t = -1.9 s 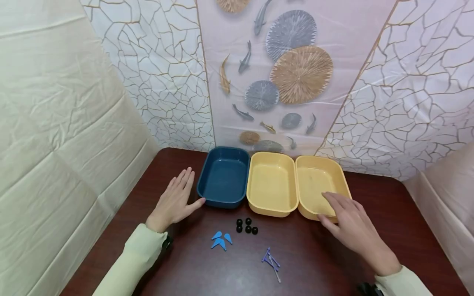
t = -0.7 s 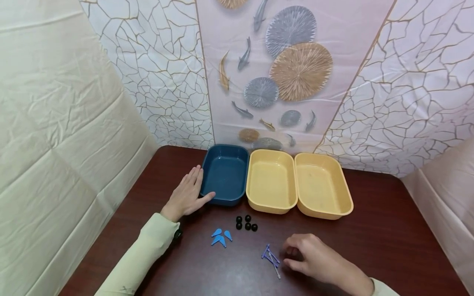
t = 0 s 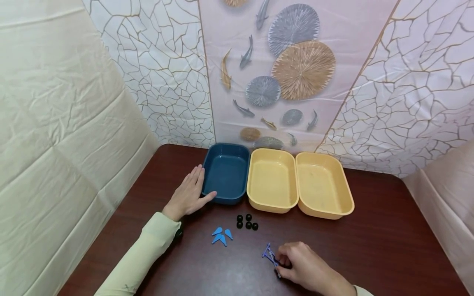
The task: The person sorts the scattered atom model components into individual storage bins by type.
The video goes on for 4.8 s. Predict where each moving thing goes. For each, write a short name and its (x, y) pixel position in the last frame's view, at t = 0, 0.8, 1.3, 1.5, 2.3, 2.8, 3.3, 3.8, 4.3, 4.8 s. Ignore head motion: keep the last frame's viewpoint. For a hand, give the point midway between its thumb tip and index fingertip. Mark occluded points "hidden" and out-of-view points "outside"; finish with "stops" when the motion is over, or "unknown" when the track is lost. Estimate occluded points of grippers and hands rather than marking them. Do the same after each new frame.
purple bond stick: (271, 260) (270, 259) (269, 257) (269, 248) (267, 210) (256, 190) (239, 182) (227, 181) (226, 194) hidden
right hand: (280, 265) (279, 264) (279, 262) (279, 254) (277, 216) (264, 195) (248, 186) (235, 182) (242, 184) (264, 196)

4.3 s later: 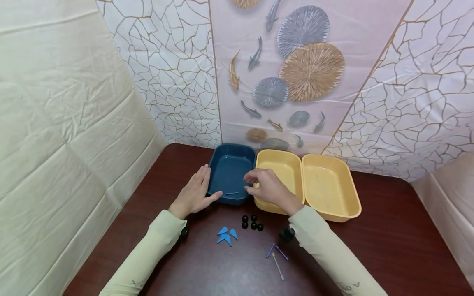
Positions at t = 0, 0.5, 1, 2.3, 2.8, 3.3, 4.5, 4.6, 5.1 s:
purple bond stick: (282, 252) (282, 252) (282, 252) (281, 252) (282, 251) (284, 242) (268, 197) (266, 195) (254, 186)
right hand: (248, 184) (270, 197) (284, 223) (290, 258) (291, 257) (294, 247) (275, 202) (273, 199) (262, 190)

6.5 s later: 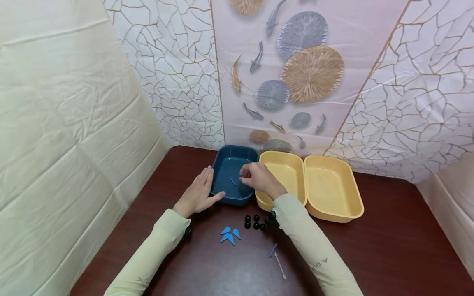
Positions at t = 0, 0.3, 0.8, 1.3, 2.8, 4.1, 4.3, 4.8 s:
purple bond stick: (273, 250) (273, 250) (273, 250) (273, 250) (272, 251) (255, 202) (249, 196) (241, 186)
right hand: (245, 178) (256, 181) (274, 201) (281, 224) (281, 247) (263, 201) (258, 195) (250, 186)

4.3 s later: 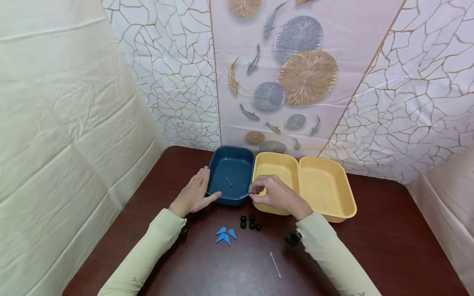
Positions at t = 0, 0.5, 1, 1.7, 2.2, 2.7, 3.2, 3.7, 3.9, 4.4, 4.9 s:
purple bond stick: (245, 196) (237, 186) (230, 182) (228, 187) stops
long white bond stick: (276, 265) (276, 265) (276, 265) (276, 265) (276, 265) (276, 265) (276, 265) (275, 264) (273, 262) (268, 260) (266, 240)
right hand: (254, 194) (246, 186) (238, 181) (250, 187) (273, 210) (285, 247) (283, 267) (281, 274) (282, 273) (282, 266) (280, 246)

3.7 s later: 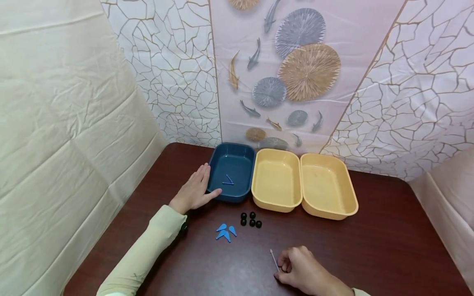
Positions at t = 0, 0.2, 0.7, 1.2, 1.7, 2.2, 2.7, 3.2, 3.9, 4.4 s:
long white bond stick: (276, 261) (273, 259) (269, 257) (266, 238) (266, 217) (261, 204) (251, 183) (243, 171) (236, 171) (228, 175)
right hand: (282, 271) (282, 271) (283, 263) (280, 244) (280, 223) (273, 207) (264, 190) (255, 177) (246, 176) (238, 178)

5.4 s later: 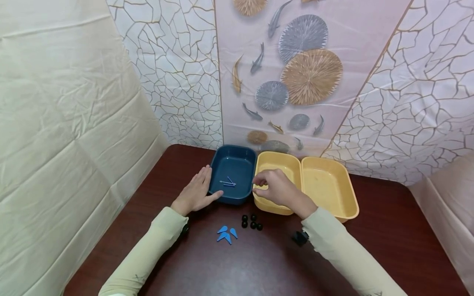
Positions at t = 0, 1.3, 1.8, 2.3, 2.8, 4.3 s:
black atom ball: (259, 226) (259, 226) (260, 226) (262, 226) (266, 218) (272, 187)
right hand: (257, 187) (268, 225) (264, 226) (265, 227) (269, 219) (275, 188)

